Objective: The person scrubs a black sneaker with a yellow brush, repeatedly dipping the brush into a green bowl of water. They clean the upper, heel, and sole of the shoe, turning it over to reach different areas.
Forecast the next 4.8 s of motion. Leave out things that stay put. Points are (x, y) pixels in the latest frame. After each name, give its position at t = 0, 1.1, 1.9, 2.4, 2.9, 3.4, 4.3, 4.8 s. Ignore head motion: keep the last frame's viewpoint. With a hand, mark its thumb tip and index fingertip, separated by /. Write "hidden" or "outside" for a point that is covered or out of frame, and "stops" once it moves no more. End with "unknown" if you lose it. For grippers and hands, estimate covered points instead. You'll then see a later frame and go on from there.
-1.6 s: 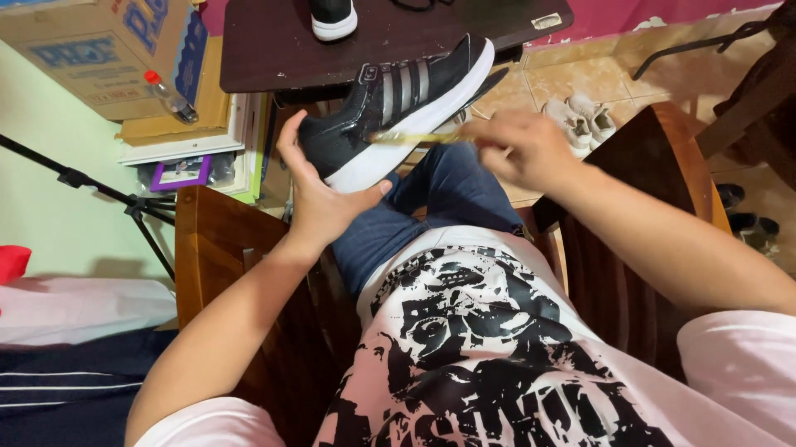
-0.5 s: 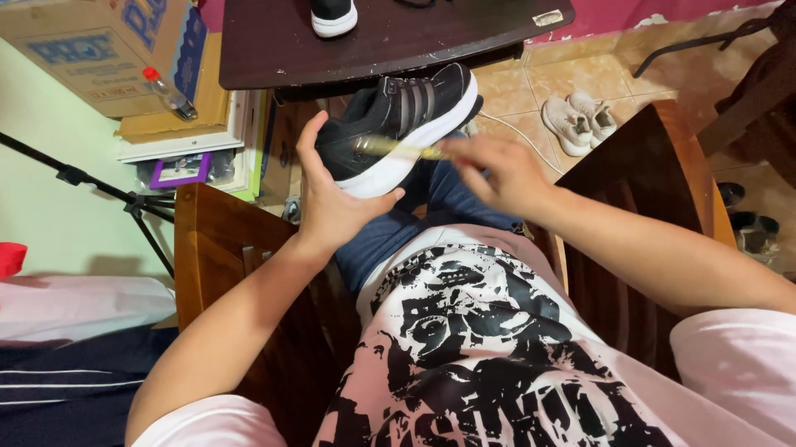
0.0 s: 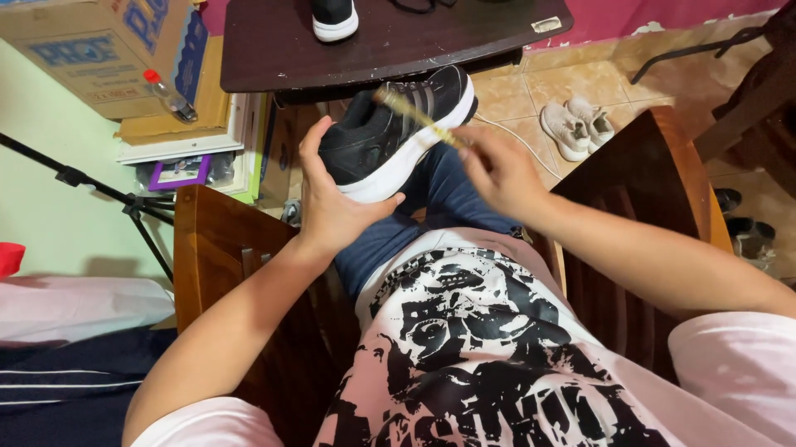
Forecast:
black sneaker with white sole, unlaced: (393, 130) (391, 129) (388, 141) (386, 139) (388, 143) (386, 143) (370, 141) (379, 148)
yellow toothbrush: (423, 122) (396, 171) (411, 155) (422, 156) (402, 163) (415, 172) (396, 162) (413, 158)
left hand: (401, 199)/(325, 115) (401, 193)/(312, 108) (403, 203)/(329, 118) (404, 198)/(321, 111) (407, 202)/(334, 114) (403, 202)/(333, 114) (401, 184)/(335, 159) (403, 194)/(346, 168)
right hand: (462, 151)/(448, 131) (450, 180)/(431, 169) (458, 162)/(441, 151) (464, 159)/(449, 150) (454, 172)/(437, 164) (464, 173)/(447, 163) (454, 172)/(432, 163) (462, 167)/(445, 157)

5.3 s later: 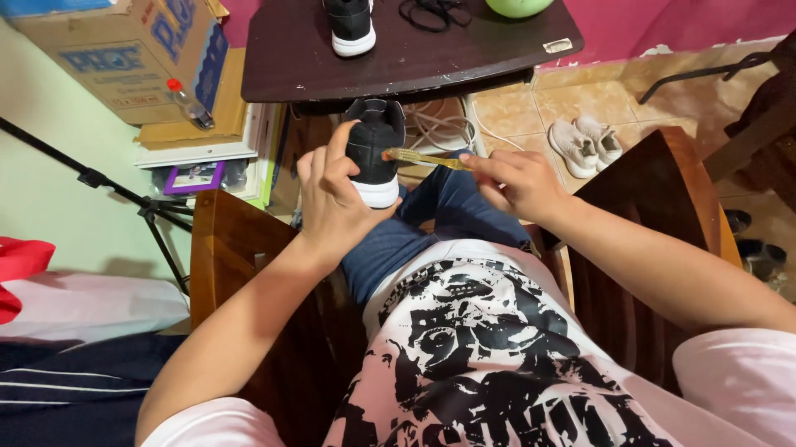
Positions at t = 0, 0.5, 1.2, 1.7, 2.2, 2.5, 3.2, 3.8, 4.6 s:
black sneaker with white sole, unlaced: (374, 149) (382, 151) (386, 150) (388, 154) (395, 153) (395, 155) (398, 156) (399, 151) (388, 147)
yellow toothbrush: (433, 160) (423, 166) (449, 157) (432, 155) (424, 161) (437, 150) (458, 145) (442, 138) (400, 176)
left hand: (396, 190)/(357, 169) (403, 195)/(365, 174) (407, 190)/(366, 179) (410, 202)/(354, 176) (415, 203)/(347, 176) (410, 204)/(345, 179) (413, 206)/(343, 180) (416, 199)/(340, 179) (413, 198)/(340, 171)
right hand: (481, 174)/(465, 163) (471, 177)/(453, 168) (477, 182)/(468, 163) (462, 188)/(456, 166) (459, 185)/(450, 167) (477, 163)/(463, 153) (487, 159)/(477, 154) (477, 166)/(468, 148) (452, 185)/(433, 175)

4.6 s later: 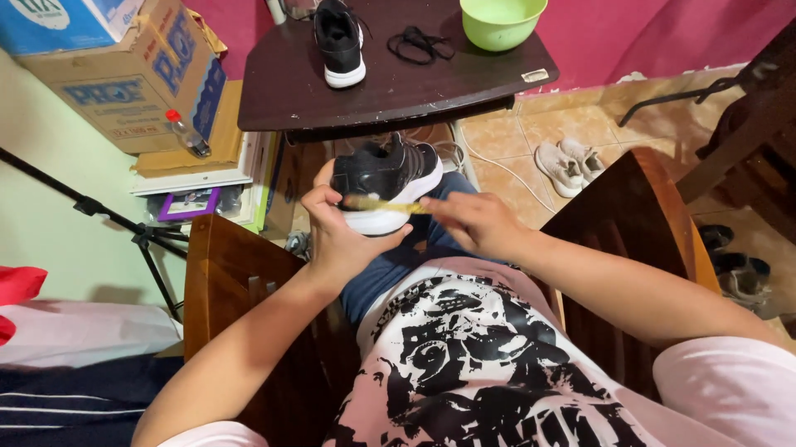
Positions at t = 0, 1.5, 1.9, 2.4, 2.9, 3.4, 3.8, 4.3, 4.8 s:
black sneaker with white sole, unlaced: (382, 180) (376, 167) (380, 167) (384, 170) (382, 169) (373, 156) (368, 156) (367, 141) (350, 76)
yellow toothbrush: (394, 206) (432, 151) (424, 148) (422, 153) (429, 151) (445, 127) (436, 134) (392, 138) (381, 99)
left hand: (406, 226)/(337, 203) (383, 241)/(305, 203) (387, 238)/(314, 197) (392, 237)/(308, 172) (388, 235)/(296, 167) (375, 233)/(303, 193) (381, 227)/(278, 170) (384, 205)/(269, 144) (361, 126)/(274, 76)
right hand: (443, 215)/(425, 205) (459, 188)/(448, 168) (456, 190)/(445, 167) (449, 191)/(440, 170) (456, 188)/(448, 169) (479, 159)/(466, 143) (462, 179)/(453, 157) (427, 174)/(419, 152) (422, 123)/(409, 104)

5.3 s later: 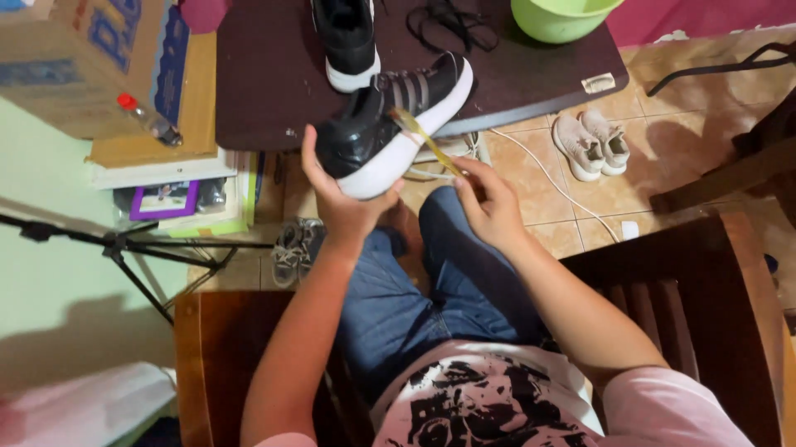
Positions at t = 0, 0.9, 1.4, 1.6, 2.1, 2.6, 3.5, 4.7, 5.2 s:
black sneaker with white sole, unlaced: (391, 124) (400, 84) (397, 88) (407, 87) (408, 86) (414, 77) stops
yellow toothbrush: (430, 144) (434, 117) (440, 106) (474, 128) (454, 111) (447, 123) (427, 150) (411, 367) hidden
left hand: (399, 181)/(301, 131) (419, 155)/(326, 104) (407, 145)/(308, 98) (418, 142)/(317, 93) (423, 134)/(321, 96) (417, 126)/(335, 65) (430, 123)/(341, 75) (430, 126)/(342, 83) (422, 125)/(332, 76)
right hand: (455, 177)/(447, 158) (459, 145)/(453, 129) (481, 130)/(468, 120) (486, 138)/(476, 136) (484, 142)/(475, 131) (490, 148)/(477, 134) (466, 178)/(459, 160) outside unknown

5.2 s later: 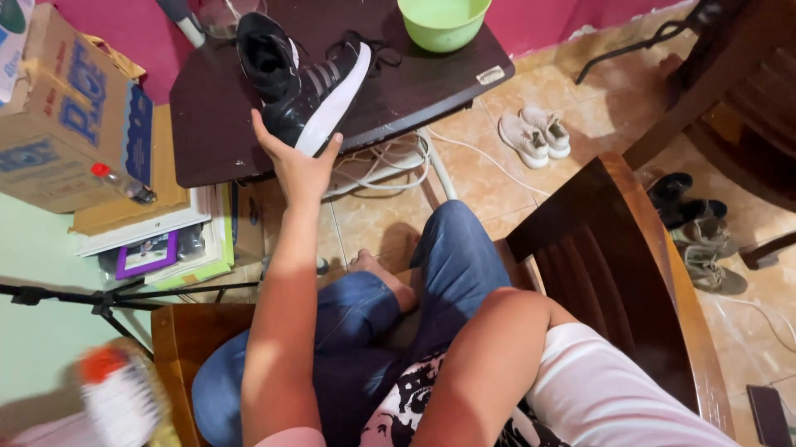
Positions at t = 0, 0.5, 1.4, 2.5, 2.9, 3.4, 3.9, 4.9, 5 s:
black sneaker with white sole, unlaced: (318, 99) (321, 107) (471, 192) (445, 234) (349, 184) (321, 146) (325, 171) (199, 198) (173, 199)
yellow toothbrush: hidden hidden (599, 139) (544, 167) (438, 166) (427, 174) (450, 199) (402, 91) (411, 78)
left hand: (336, 136)/(250, 109) (333, 153)/(256, 111) (479, 296)/(362, 287) (460, 299)/(406, 243) (386, 251)/(293, 214) (357, 197)/(281, 145) (352, 208)/(291, 163) (235, 238)/(143, 229) (210, 241)/(121, 240)

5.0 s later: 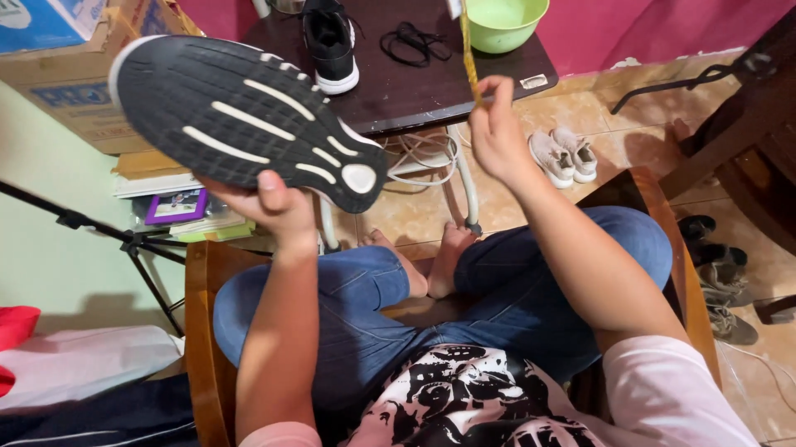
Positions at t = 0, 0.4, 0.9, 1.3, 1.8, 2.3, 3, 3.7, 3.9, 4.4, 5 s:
black sneaker with white sole, unlaced: (246, 122) (253, 92) (226, 79) (281, 104) (309, 118) (367, 152) (368, 164) (370, 161) (371, 159) (378, 161) (370, 162)
yellow toothbrush: (469, 56) outside (508, 1) (525, 10) outside (401, 112) (365, 173) (401, 131) (379, 141) (375, 144) (402, 130)
left hand: (271, 165)/(195, 150) (270, 154)/(187, 98) (259, 159)/(139, 120) (291, 159)/(225, 107) (304, 158)/(255, 109) (372, 174)/(323, 136) (380, 192)/(320, 151) (384, 188)/(328, 155) (385, 189)/(326, 153) (390, 190)/(333, 153) (380, 187)/(327, 152)
right hand: (481, 111)/(478, 92) (528, 21)/(526, 15) (526, 11)/(520, 16) (550, 17)/(544, 9) outside (459, 162)/(445, 131) (432, 196)/(416, 177) (436, 191)/(425, 165) (428, 200)/(416, 177) (432, 194)/(420, 171) (428, 193)/(415, 166)

